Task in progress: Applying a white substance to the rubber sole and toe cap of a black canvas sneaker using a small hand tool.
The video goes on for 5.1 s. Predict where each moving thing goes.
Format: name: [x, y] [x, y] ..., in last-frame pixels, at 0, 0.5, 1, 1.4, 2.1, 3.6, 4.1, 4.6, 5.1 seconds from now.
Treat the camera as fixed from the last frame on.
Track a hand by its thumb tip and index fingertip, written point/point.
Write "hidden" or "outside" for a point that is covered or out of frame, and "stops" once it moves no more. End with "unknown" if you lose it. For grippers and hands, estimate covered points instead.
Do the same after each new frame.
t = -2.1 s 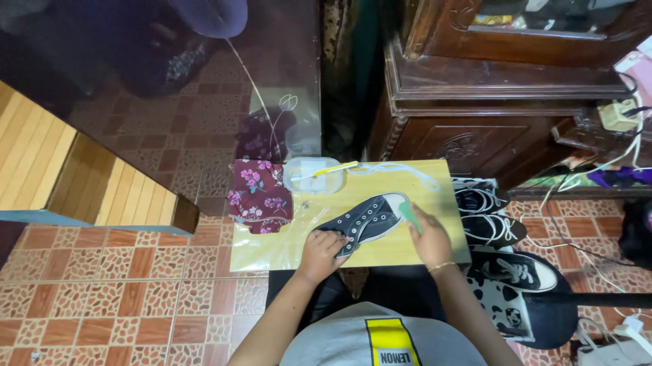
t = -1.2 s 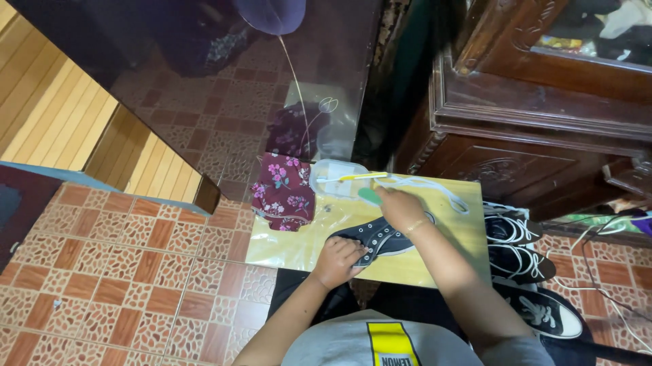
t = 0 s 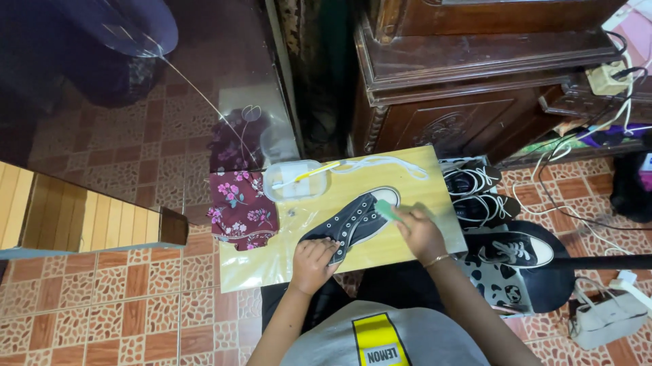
black canvas sneaker without laces: [354, 222] [352, 222] [344, 227] [342, 230] [339, 227] [343, 222] stops
green scrub brush: [389, 212] [393, 197] [368, 216] [335, 223] [321, 236] [313, 247] [308, 246] [360, 236] [379, 232]
left hand: [342, 253]/[340, 246] [342, 253]/[340, 245] [325, 258]/[305, 240] [317, 257]/[300, 245] [319, 264]/[290, 234] [302, 229]/[304, 223] [293, 227]/[301, 221] stops
right hand: [397, 224]/[395, 209] [396, 212]/[393, 198] [375, 224]/[367, 209] [344, 234]/[332, 220] [330, 236]/[318, 228] [324, 259]/[313, 245] [318, 255]/[306, 243] [368, 246]/[359, 230] [384, 243]/[377, 225]

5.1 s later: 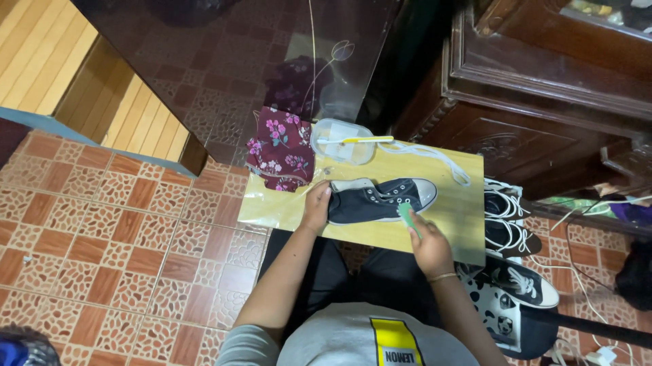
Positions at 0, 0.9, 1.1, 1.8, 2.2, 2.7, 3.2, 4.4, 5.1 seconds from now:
green scrub brush: [410, 218] [395, 222] [427, 215] [417, 215] [424, 217] [428, 216] [428, 196] [445, 178] [437, 173]
right hand: [411, 229]/[410, 210] [395, 233]/[394, 215] [424, 224]/[425, 206] [415, 225]/[417, 208] [424, 225]/[426, 205] [425, 225]/[429, 206] [428, 205]/[429, 187] [418, 171]/[425, 170] [404, 165]/[414, 171]

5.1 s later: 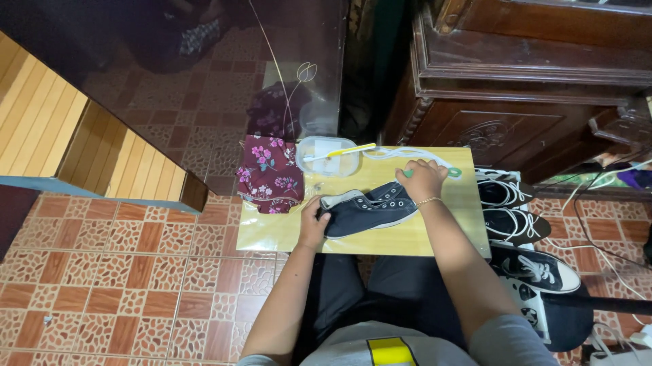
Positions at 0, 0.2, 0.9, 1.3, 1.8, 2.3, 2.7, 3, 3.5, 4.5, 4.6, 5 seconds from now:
green scrub brush: [430, 172] [445, 171] [449, 174] [442, 168] [438, 168] [452, 176] [453, 182] [447, 196] [454, 204] [373, 226] [381, 222] [421, 219]
right hand: [396, 170]/[407, 174] [410, 168]/[423, 171] [413, 170]/[425, 173] [403, 168]/[418, 171] [401, 170]/[414, 170] [415, 176]/[427, 178] [414, 181]/[428, 180] [410, 193]/[424, 192] [426, 195]/[437, 196] [341, 232]/[349, 226] [349, 229]/[357, 221] [397, 214]/[402, 208]

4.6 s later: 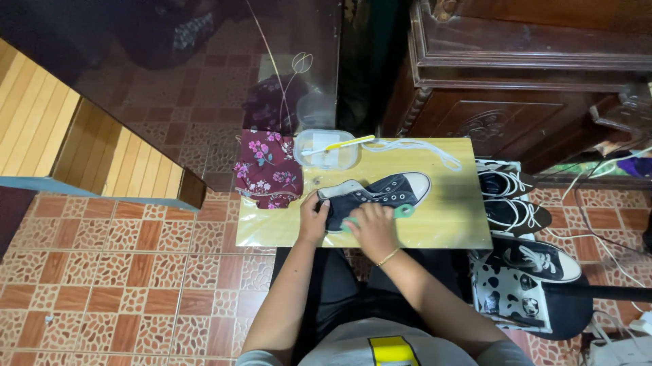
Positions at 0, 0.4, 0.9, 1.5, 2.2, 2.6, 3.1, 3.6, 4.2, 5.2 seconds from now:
green scrub brush: [378, 217] [418, 212] [386, 211] [372, 216] [370, 215] [384, 216] [414, 205] [386, 187] [383, 185] [431, 172]
left hand: [329, 199]/[331, 195] [330, 199]/[332, 195] [329, 198]/[330, 194] [329, 198]/[333, 193] [327, 196]/[332, 194] [330, 198]/[334, 191] [355, 223]/[357, 198] [351, 241]/[361, 227] stops
right hand: [346, 224]/[353, 216] [393, 208]/[398, 202] [362, 212]/[366, 208] [344, 225]/[345, 214] [350, 217]/[354, 207] [380, 219]/[365, 211] [416, 216]/[419, 199] [389, 198]/[388, 188] [386, 192]/[384, 186] [431, 181]/[431, 169]

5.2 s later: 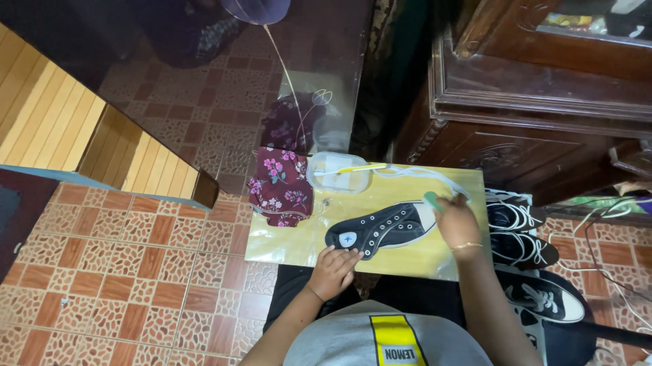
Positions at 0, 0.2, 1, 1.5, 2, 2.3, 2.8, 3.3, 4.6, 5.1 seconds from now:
green scrub brush: [436, 203] [440, 210] [412, 225] [410, 223] [341, 226] [339, 227] [407, 229] [383, 202] [377, 189] [383, 218]
left hand: [351, 266]/[364, 253] [352, 265]/[363, 252] [351, 227]/[351, 219] [379, 238]/[376, 235] [378, 250]/[379, 233] [380, 254]/[382, 233] [371, 256]/[371, 244] [364, 258]/[356, 228] stops
right hand: [436, 212]/[437, 200] [438, 220]/[441, 207] [410, 230]/[410, 216] [410, 226]/[408, 215] [350, 233]/[340, 221] [345, 234]/[338, 225] [415, 246]/[410, 230] [396, 212]/[388, 198] [389, 193]/[381, 185] [394, 231]/[384, 225]

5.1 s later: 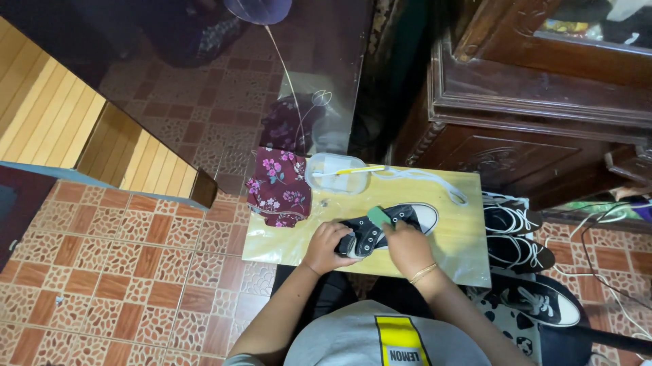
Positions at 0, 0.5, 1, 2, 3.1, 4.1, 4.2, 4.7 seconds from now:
green scrub brush: [383, 221] [387, 227] [409, 215] [395, 227] [373, 231] [380, 224] [370, 235] [397, 213]
right hand: [394, 234]/[384, 228] [403, 239]/[402, 240] [423, 228]/[417, 221] [414, 240]/[401, 228] [389, 245]/[381, 236] [397, 243]/[386, 230] [389, 247]/[377, 234] [407, 221]/[404, 210]

